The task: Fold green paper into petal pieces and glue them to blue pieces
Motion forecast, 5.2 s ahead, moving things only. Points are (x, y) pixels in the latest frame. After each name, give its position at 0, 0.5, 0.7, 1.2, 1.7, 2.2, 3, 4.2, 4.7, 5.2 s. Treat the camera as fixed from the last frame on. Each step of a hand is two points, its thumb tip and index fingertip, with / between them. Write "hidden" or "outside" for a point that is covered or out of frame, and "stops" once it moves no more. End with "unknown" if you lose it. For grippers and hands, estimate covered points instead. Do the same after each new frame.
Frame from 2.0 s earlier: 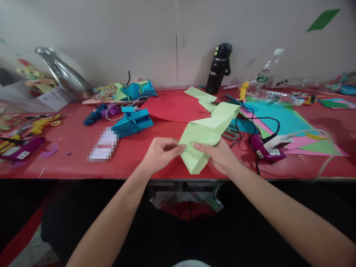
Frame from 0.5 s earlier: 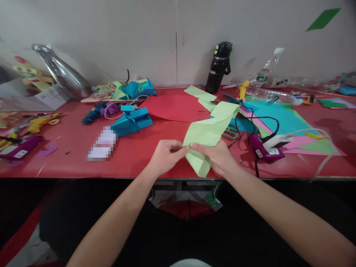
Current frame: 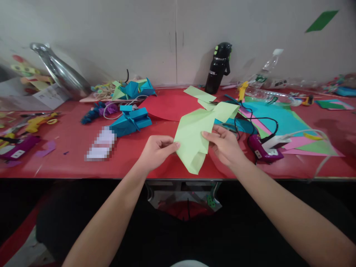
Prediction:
light green folded paper: (194, 138) (186, 129) (191, 133) (173, 115) (184, 130) (194, 132) (193, 159) (189, 167) (190, 170) (186, 153)
left hand: (183, 145)/(181, 151) (178, 140)/(177, 143) (181, 140)/(181, 142) (172, 135)/(171, 135) (179, 145)/(180, 143) (181, 142)/(180, 141) (181, 151)/(188, 144) (184, 155)/(183, 137) (188, 157)/(186, 156) (184, 144)/(180, 145)
right hand: (204, 133)/(205, 126) (209, 126)/(205, 127) (200, 134)/(198, 134) (197, 143)/(195, 145) (197, 145)/(193, 140) (201, 139)/(195, 131) (199, 148)/(195, 145) (194, 160)/(196, 159) (193, 158)/(194, 161) (207, 129)/(206, 120)

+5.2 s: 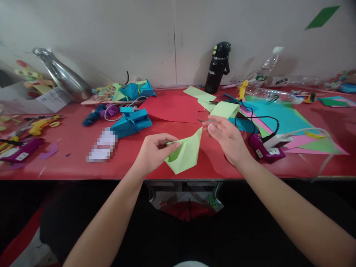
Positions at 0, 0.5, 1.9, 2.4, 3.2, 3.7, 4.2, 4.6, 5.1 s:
light green folded paper: (185, 154) (191, 158) (192, 159) (192, 158) (191, 164) stops
left hand: (183, 145)/(180, 146) (189, 148)/(188, 150) (186, 146)/(189, 148) (188, 146)/(189, 148) (189, 150)/(188, 154) (188, 149)/(188, 155) (188, 150)/(187, 157) (187, 151)/(187, 156) (187, 153)/(189, 154)
right hand: (206, 129)/(205, 120) (190, 147)/(195, 134) (192, 146)/(196, 139) (190, 149)/(196, 140) (190, 150)/(197, 142) stops

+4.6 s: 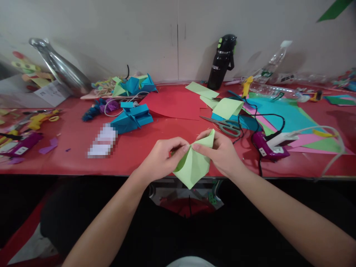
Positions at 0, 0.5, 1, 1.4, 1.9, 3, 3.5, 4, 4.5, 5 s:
light green folded paper: (194, 162) (195, 161) (195, 161) (195, 157) (194, 151) (191, 154) (190, 160) (188, 148) (188, 137) (187, 137)
left hand: (189, 148)/(189, 153) (189, 150)/(191, 151) (191, 148)/(192, 151) (191, 146)/(191, 146) (185, 141)/(184, 136) (193, 154)/(190, 144) (189, 154)/(193, 151) (188, 157)/(186, 132) (179, 145)/(177, 133) (170, 137)/(169, 132)
right hand: (193, 147)/(199, 139) (194, 147)/(200, 139) (195, 145)/(200, 138) (198, 142)/(205, 135) (201, 137)/(210, 132) (199, 146)/(201, 140) (199, 160)/(195, 152) (197, 148)/(200, 153) (200, 142)/(202, 145) (205, 142)/(205, 144)

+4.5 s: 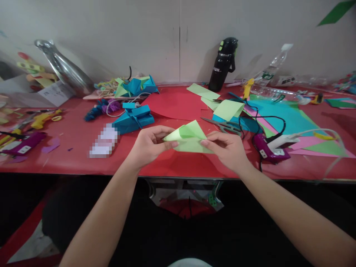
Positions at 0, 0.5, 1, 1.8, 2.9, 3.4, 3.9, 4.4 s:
light green folded paper: (189, 138) (188, 138) (188, 143) (188, 152) (194, 152) (196, 152) (194, 152) (193, 151)
left hand: (180, 146)/(178, 134) (171, 138)/(171, 133) (175, 134)/(173, 133) (180, 136)/(177, 142) (196, 166)/(190, 146) (198, 165)/(197, 145) (200, 167)/(190, 144) (183, 149)/(178, 134)
right hand: (202, 143)/(203, 146) (206, 143)/(206, 145) (200, 143)/(202, 147) (194, 146)/(198, 151) (199, 147)/(203, 151) stops

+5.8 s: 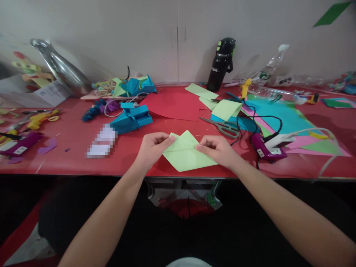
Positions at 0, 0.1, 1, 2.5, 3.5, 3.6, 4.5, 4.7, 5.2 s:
light green folded paper: (186, 154) (186, 153) (192, 148) (173, 143) (188, 166) (191, 171) (176, 138) (182, 143) (188, 148)
left hand: (176, 137)/(175, 141) (177, 137)/(175, 142) (181, 143)/(179, 145) (165, 138)/(164, 138) (183, 145)/(184, 149) (186, 148)/(187, 151) (162, 129)/(161, 125) (164, 134)/(163, 130) (173, 150)/(174, 151)
right hand: (195, 146)/(203, 152) (194, 146)/(202, 152) (198, 142)/(206, 147) (203, 140)/(205, 136) (188, 153)/(189, 153) (187, 156)/(190, 155) (197, 141)/(197, 141) (199, 133)/(196, 142) (200, 134)/(199, 132)

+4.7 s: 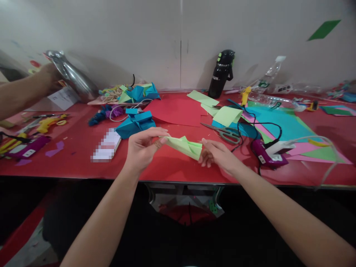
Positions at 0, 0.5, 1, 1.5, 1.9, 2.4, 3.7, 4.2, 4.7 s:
light green folded paper: (185, 148) (191, 153) (191, 150) (188, 146) (184, 143) (188, 152) (190, 149) (193, 158) (197, 157)
left hand: (168, 139)/(168, 136) (177, 155)/(178, 156) (182, 143)/(183, 141) (183, 149)/(178, 137) (178, 142)/(167, 134) (191, 158)/(181, 136) (187, 147)/(181, 139) (175, 149)/(176, 143) (176, 148)/(176, 142)
right hand: (202, 139)/(198, 147) (203, 139)/(201, 137) (207, 138)/(208, 137) (206, 139)/(205, 136) (203, 146)/(202, 146) (193, 157)/(190, 157) (201, 145)/(199, 139) (202, 146)/(196, 142) (201, 146)/(196, 143)

